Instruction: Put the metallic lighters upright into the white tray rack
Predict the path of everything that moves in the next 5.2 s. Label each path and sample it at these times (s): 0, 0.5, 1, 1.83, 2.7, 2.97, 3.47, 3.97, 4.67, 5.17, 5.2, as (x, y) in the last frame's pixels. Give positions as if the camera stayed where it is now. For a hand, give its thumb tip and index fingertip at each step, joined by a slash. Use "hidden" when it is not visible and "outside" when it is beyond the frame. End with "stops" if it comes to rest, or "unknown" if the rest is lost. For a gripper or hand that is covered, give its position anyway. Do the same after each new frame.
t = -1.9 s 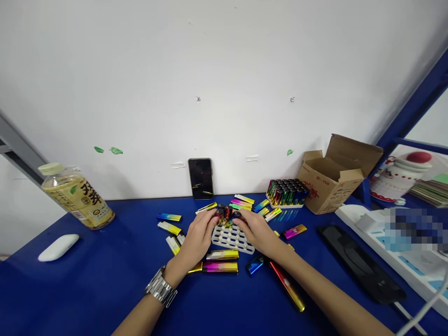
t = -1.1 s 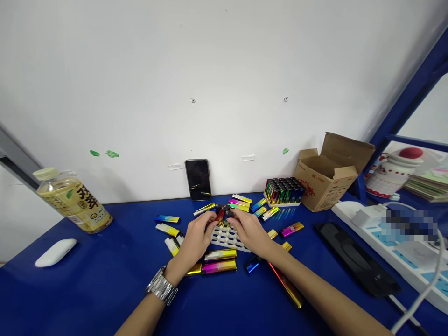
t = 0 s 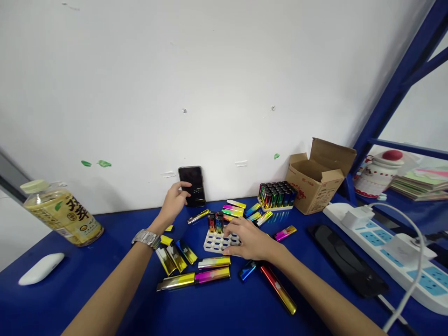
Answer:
gold metallic lighter: (199, 216) (199, 215) (198, 214) (190, 216) (193, 215) (193, 216) (195, 216) (207, 226) stops
red metallic lighter: (229, 218) (227, 212) (230, 208) (248, 214) (251, 218) (250, 218) (248, 218) (223, 226) (220, 226) stops
left hand: (187, 194)/(192, 186) (197, 219)/(194, 217) (200, 213)/(196, 212) (191, 200)/(197, 205) (201, 208)/(195, 221) (201, 212)/(191, 222) (204, 209)/(202, 219) (204, 214)/(203, 227) (208, 221)/(208, 229) (199, 221)/(205, 223) (199, 221)/(205, 222)
right hand: (225, 253)/(226, 240) (229, 214)/(232, 218) (230, 212)/(233, 216) (244, 215)/(244, 215) (250, 206)/(251, 223) unknown

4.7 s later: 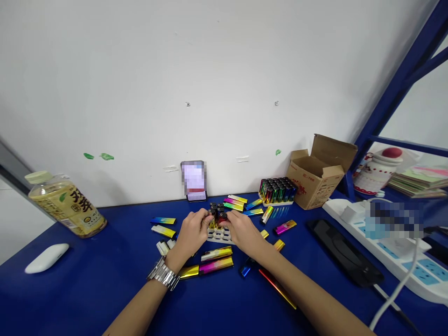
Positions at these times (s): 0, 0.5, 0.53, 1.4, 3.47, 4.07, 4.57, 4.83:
blue-gold metallic lighter: (163, 220) (163, 220) (163, 220) (172, 213) (208, 211) (208, 216) stops
green metallic lighter: (233, 206) (233, 206) (233, 206) (241, 213) (235, 207) (234, 211) stops
left hand: (210, 215)/(209, 222) (201, 214)/(207, 217) (200, 214)/(206, 216) (178, 217)/(170, 216) (216, 203)/(212, 224) (217, 211)/(207, 229) stops
right hand: (223, 221)/(224, 227) (235, 211)/(233, 212) (235, 212)/(232, 211) (239, 214)/(239, 215) (235, 192)/(232, 210) (234, 199)/(236, 213) (233, 201)/(237, 216) (233, 197)/(234, 216)

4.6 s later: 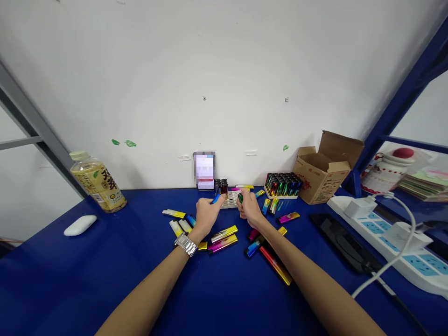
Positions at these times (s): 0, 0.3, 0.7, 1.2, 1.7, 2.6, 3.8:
green metallic lighter: (241, 198) (240, 197) (235, 196) (230, 195) (231, 194) (225, 195) (226, 193)
left hand: (224, 195)/(213, 210) (223, 197)/(214, 212) (218, 192)/(217, 192) (219, 195)/(222, 193) (219, 195)/(220, 193) (219, 195)/(217, 190) (183, 205)/(175, 207)
right hand: (240, 189)/(242, 202) (240, 185)/(240, 202) (236, 189)/(233, 192) (236, 190)/(231, 189) (237, 188)/(233, 188) (229, 199)/(225, 197) (220, 239)/(221, 233)

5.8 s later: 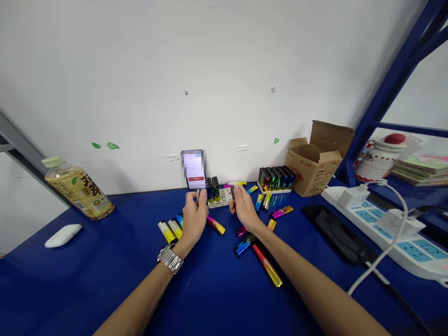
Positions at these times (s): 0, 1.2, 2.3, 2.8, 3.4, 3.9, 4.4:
silver-gold metallic lighter: (198, 198) (207, 195) (210, 197) (210, 197) hidden hidden hidden
silver-gold metallic lighter: (233, 195) (219, 194) stops
pink-gold metallic lighter: (216, 225) (216, 225) (214, 221) (216, 215) (231, 203) (235, 206) (236, 207)
blue-gold metallic lighter: (181, 222) (181, 222) hidden (193, 212) (202, 202) (202, 211) (201, 212)
left hand: (204, 191)/(202, 201) (208, 196)/(211, 196) (193, 200)/(193, 200) (195, 214)/(192, 210) (208, 196)/(211, 199) (206, 194)/(212, 210) (205, 200)/(206, 210)
right hand: (234, 186)/(229, 196) (222, 194)/(219, 194) (211, 214)/(218, 216) (218, 221)/(218, 214) (230, 190)/(225, 202) (235, 184)/(231, 204) (235, 192)/(236, 207)

